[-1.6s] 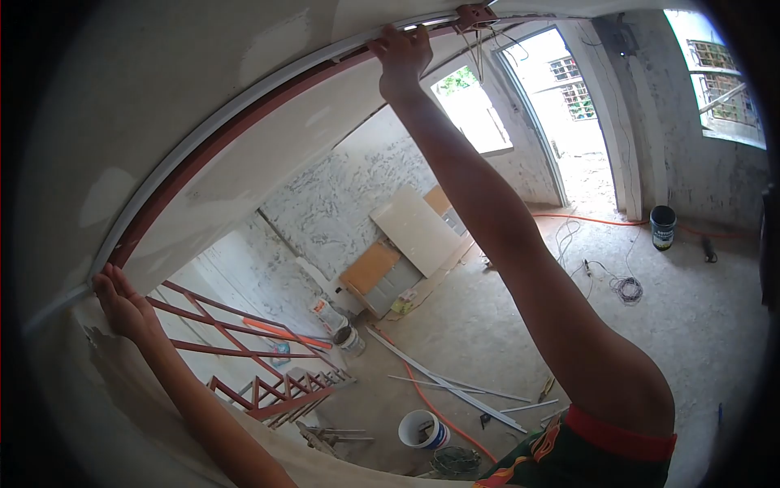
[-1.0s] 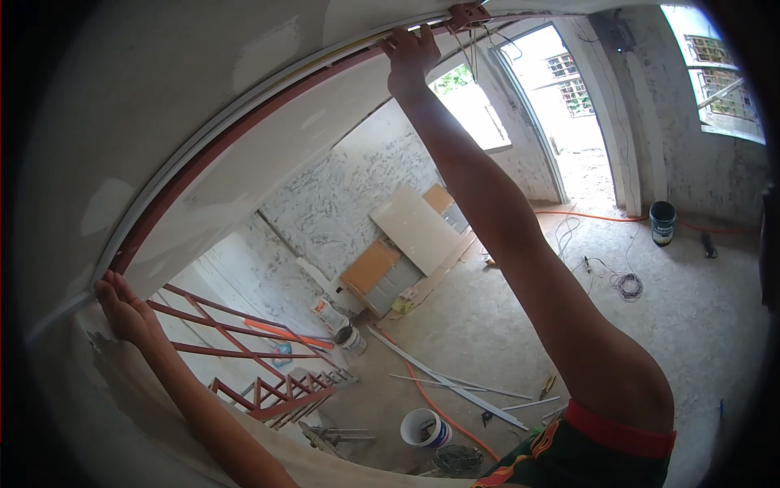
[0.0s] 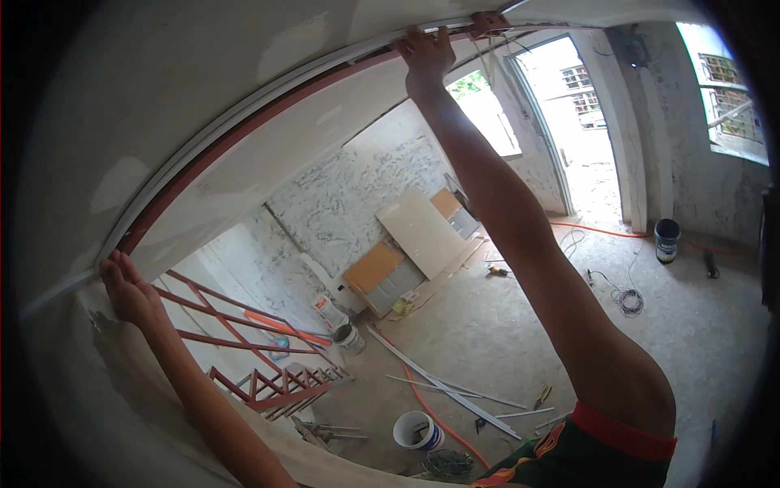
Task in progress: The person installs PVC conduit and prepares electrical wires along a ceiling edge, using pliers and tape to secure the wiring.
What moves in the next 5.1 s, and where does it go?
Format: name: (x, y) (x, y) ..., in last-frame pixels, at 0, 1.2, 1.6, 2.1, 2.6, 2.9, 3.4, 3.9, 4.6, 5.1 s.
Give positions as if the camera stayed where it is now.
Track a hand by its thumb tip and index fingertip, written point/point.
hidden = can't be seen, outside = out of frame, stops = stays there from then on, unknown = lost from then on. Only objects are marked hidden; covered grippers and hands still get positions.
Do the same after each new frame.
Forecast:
long white PVC conduit cover: (258, 96) (191, 143) (189, 145) (193, 139) (203, 128) (218, 118) (250, 98) (305, 69) (339, 53) (342, 52)
left hand: (104, 263)/(109, 254) (100, 261)/(105, 256) (106, 258)/(107, 255) (144, 202)/(144, 212) (179, 157)/(143, 189) (211, 143)/(177, 164) (235, 111)/(182, 152) (230, 116)/(182, 160) stops
right hand: (413, 29)/(429, 24) (256, 92)/(307, 61) (253, 91)/(319, 69) (250, 92)/(317, 68) (245, 98)/(313, 64) (250, 98)/(320, 69) (332, 59)/(332, 59) (400, 32)/(422, 26) (440, 20)/(460, 18) (439, 21)/(466, 19)

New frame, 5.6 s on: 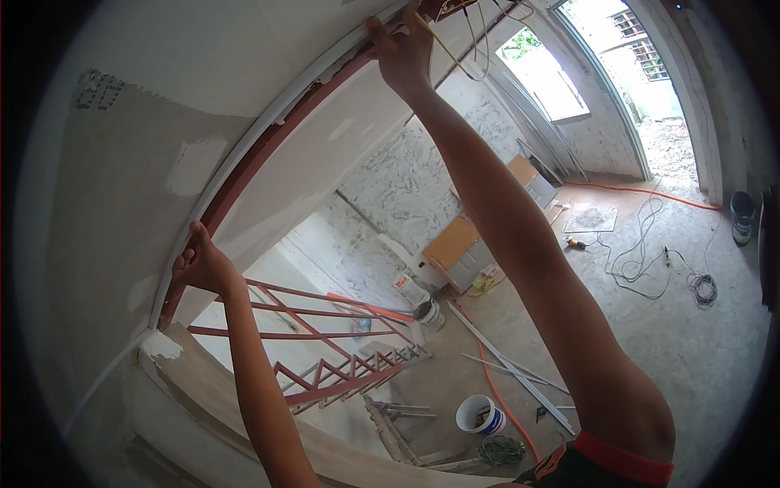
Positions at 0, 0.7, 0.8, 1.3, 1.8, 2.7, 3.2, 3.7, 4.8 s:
long white PVC conduit cover: (260, 126) (255, 130) (255, 131) (240, 149) (241, 148) (241, 147) (242, 146) (239, 151) (238, 153)
right hand: (373, 16)/outside (411, 9)/outside (399, 22)/(397, 14) (339, 44)/(394, 8) (401, 15)/(406, 12) (392, 10)/(392, 26) (397, 6)/(397, 24) (410, 3)/(412, 6) (404, 9)/(401, 17)

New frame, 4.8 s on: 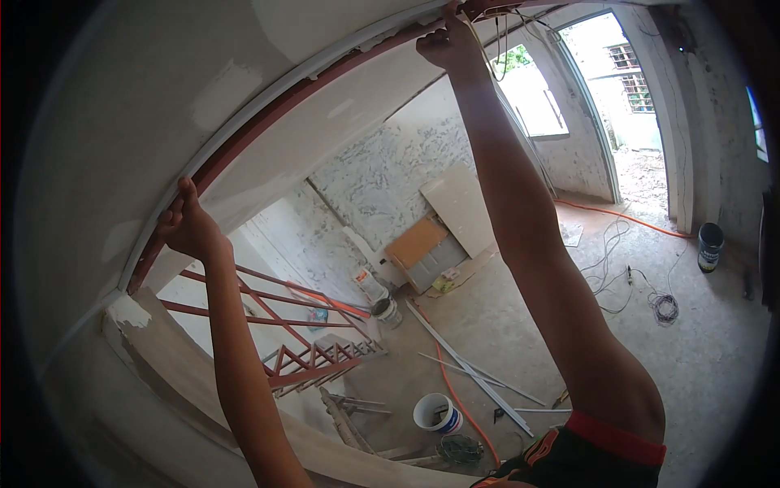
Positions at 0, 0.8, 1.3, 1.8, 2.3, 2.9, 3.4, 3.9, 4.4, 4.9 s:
right hand: (445, 6)/(439, 12) (452, 1)/(439, 11) (443, 3)/(432, 16) (412, 11)/(405, 28) (370, 30)/(378, 45) (399, 25)/(397, 40) (407, 13)/(404, 31) (426, 6)/(421, 22) (399, 13)/(404, 32) (388, 15)/(398, 34)

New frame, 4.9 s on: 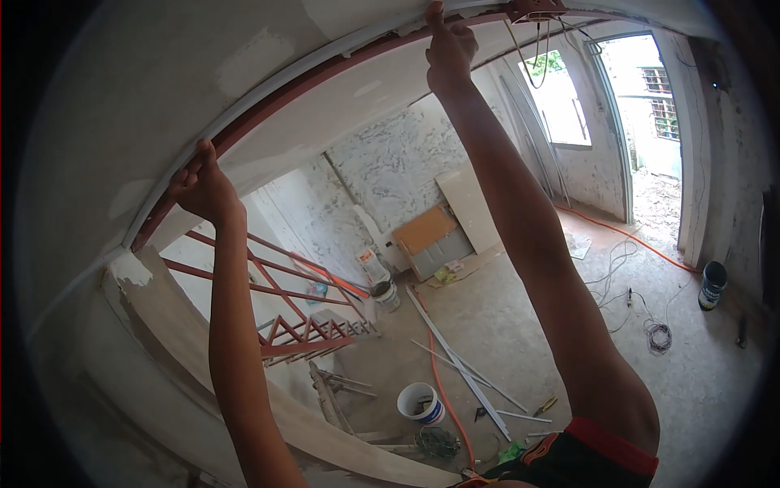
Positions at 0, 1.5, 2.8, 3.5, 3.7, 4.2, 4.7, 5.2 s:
long white PVC conduit cover: (290, 72) (228, 117) (239, 106) (255, 95) (260, 91) (256, 94) (267, 87) (292, 70)
left hand: (208, 136)/(188, 159) (204, 143)/(180, 169) (196, 152)/(187, 171) (196, 156)/(188, 171) stops
right hand: (434, 2)/(440, 22) (322, 52)/(338, 67) (318, 54)/(348, 60) (360, 34)/(386, 47) (333, 52)/(372, 46) (323, 54)/(361, 52) (377, 29)/(395, 42) (463, 27)/(480, 13)

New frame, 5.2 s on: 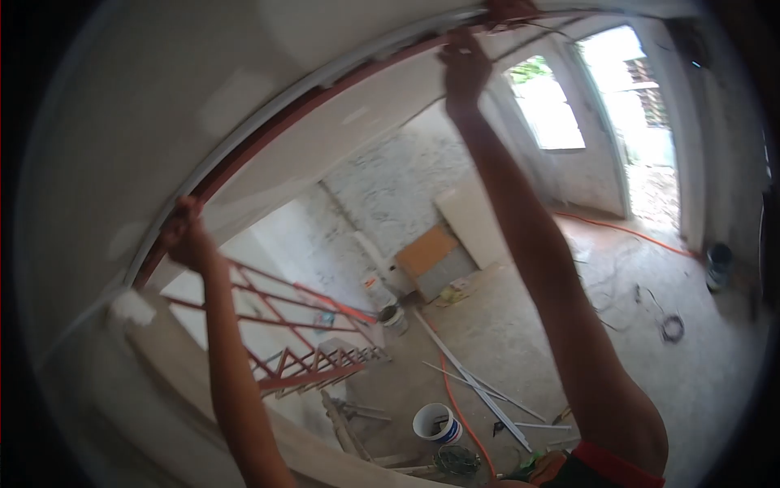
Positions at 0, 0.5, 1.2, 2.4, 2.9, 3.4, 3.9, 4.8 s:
long white PVC conduit cover: (274, 106) (235, 137) (221, 150) (217, 158) (202, 172) (201, 175) (193, 181) (182, 194)
left hand: (193, 198)/(186, 210) (186, 195)/(181, 216) (186, 196)/(179, 216) (186, 197)/(181, 218) (184, 199)/(180, 220) (181, 201)/(178, 219) (175, 201)/(181, 225) (134, 277)/(139, 277)
right hand: (440, 45)/(455, 29) (283, 107)/(309, 105) (247, 134)/(283, 123) (242, 134)/(268, 140) (199, 181)/(219, 191) (197, 181)/(216, 193) (190, 183)/(206, 186) (149, 246)/(162, 244)

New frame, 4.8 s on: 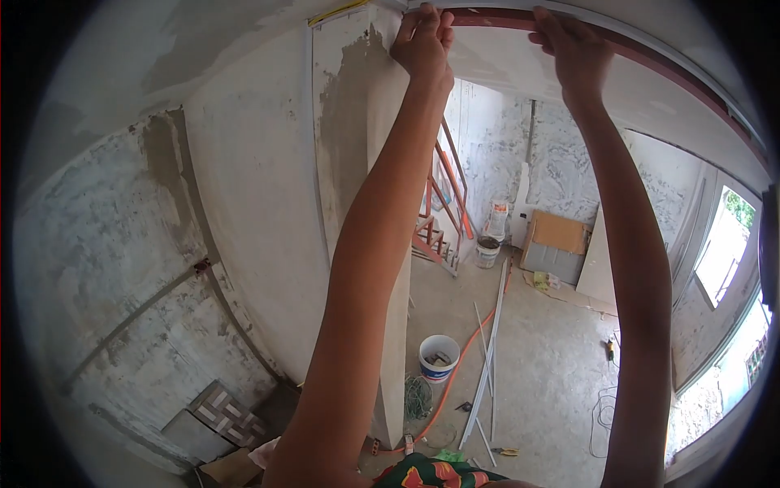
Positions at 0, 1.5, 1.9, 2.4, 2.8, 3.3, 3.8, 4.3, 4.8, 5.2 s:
long white PVC conduit cover: (615, 24) (542, 14) (553, 18) (548, 14) (557, 12) (573, 9) (574, 10) (621, 28) stops
left hand: (431, 6)/(434, 12) (426, 14)/(433, 20) (431, 13)/(427, 16) (426, 8)/(425, 15) (432, 9)/(422, 11) (432, 7)/(426, 9) (447, 4)/(432, 8) (446, 24)/(446, 32) (489, 42)/(470, 34) (418, 13)/outside
right hand: (541, 6)/(541, 19) (441, 18)/(451, 10) (449, 5)/outside (449, 2)/outside (498, 21)/(509, 28) outside/(504, 17) (506, 30)/(533, 33) (620, 326)/(600, 318) (648, 316)/(642, 282) (469, 15)/(519, 25)

